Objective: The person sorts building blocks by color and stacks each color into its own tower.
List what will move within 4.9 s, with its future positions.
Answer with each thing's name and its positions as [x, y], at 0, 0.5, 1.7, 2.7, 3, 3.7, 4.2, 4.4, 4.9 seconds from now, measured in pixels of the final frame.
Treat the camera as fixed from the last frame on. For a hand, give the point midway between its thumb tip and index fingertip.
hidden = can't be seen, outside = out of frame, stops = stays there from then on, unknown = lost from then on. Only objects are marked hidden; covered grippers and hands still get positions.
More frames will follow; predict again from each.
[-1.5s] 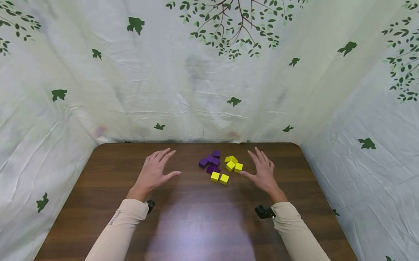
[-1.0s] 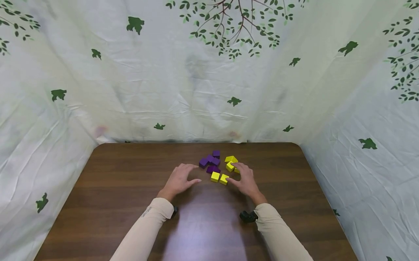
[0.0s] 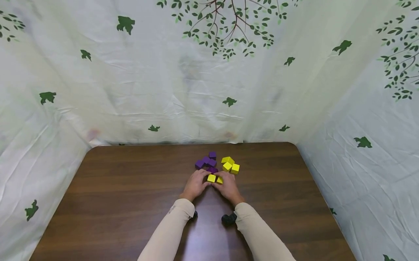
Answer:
yellow cube: [211, 178] [210, 179] [169, 186] stops
yellow cube: [220, 181] [220, 181] [220, 181] [220, 181] [220, 181] [221, 181] [220, 182] [213, 183] [189, 184]
left hand: [205, 178] [204, 178] [164, 184] [161, 187] stops
right hand: [207, 179] [206, 179] [166, 185] [185, 181] [210, 177] [214, 181] [213, 182] [207, 183] [184, 185]

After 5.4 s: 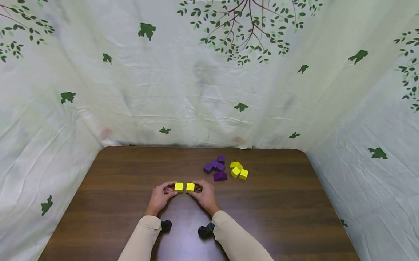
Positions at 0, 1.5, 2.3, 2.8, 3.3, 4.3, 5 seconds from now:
yellow cube: [244, 174] [244, 174] [244, 174] [244, 174] [244, 174] [220, 188] [194, 181]
right hand: [185, 187] [197, 186] [240, 178] [239, 174] [239, 176] [215, 190] [189, 182]

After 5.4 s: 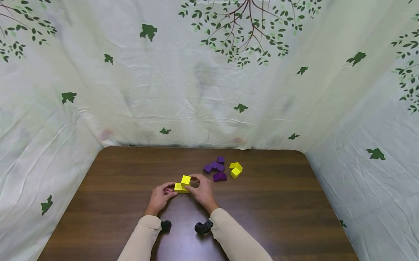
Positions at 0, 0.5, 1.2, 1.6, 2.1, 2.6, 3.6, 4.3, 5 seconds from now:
yellow cube: [186, 181] [179, 184] stops
yellow cube: [236, 173] [236, 173] [236, 173] [236, 173] [236, 173] [236, 173] [236, 173] [231, 181] [210, 188]
right hand: [181, 181] [175, 184] [174, 185] [173, 185] [186, 183] [226, 172] [231, 173] [226, 182] [205, 188]

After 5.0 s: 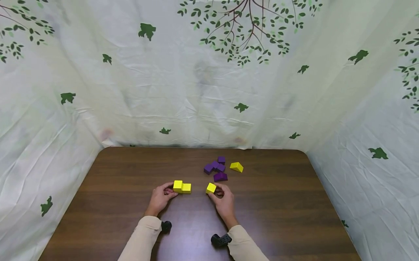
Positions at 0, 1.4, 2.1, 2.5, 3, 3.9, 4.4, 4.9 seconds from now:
yellow cube: [211, 188] [187, 184] stops
right hand: [206, 188] [183, 184] [181, 184] [189, 184] [221, 180] [235, 168] [232, 169] [232, 170]

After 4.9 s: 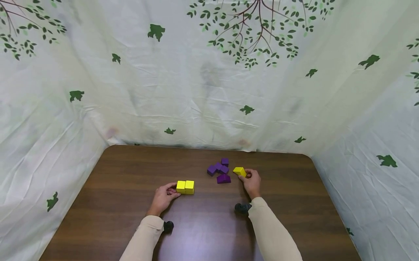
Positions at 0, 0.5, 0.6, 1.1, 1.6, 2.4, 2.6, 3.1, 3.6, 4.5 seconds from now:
yellow triangular block: [240, 172] [239, 174] [240, 175] [237, 181] [229, 186] [205, 182] [200, 181] [190, 180] [186, 182] [185, 183]
right hand: [236, 172] [237, 176] [236, 177] [234, 183] [226, 188] [201, 183] [196, 182] [187, 180] [183, 181] [182, 184]

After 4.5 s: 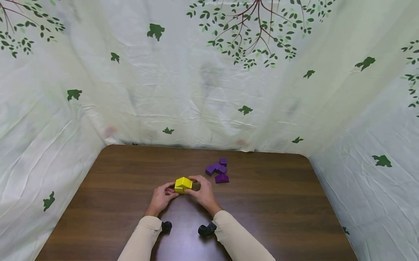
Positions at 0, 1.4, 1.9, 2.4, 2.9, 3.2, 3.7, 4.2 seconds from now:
purple cube: [210, 170] [210, 170] [210, 169] [210, 170] [213, 167] [217, 169] [215, 187] [209, 193]
left hand: [171, 189] [212, 169] [205, 168] [205, 169] [207, 166] [210, 168] [210, 184] [202, 192]
right hand: [181, 183] [214, 168] [207, 167] [207, 168] [209, 166] [213, 168] [211, 186] [205, 193]

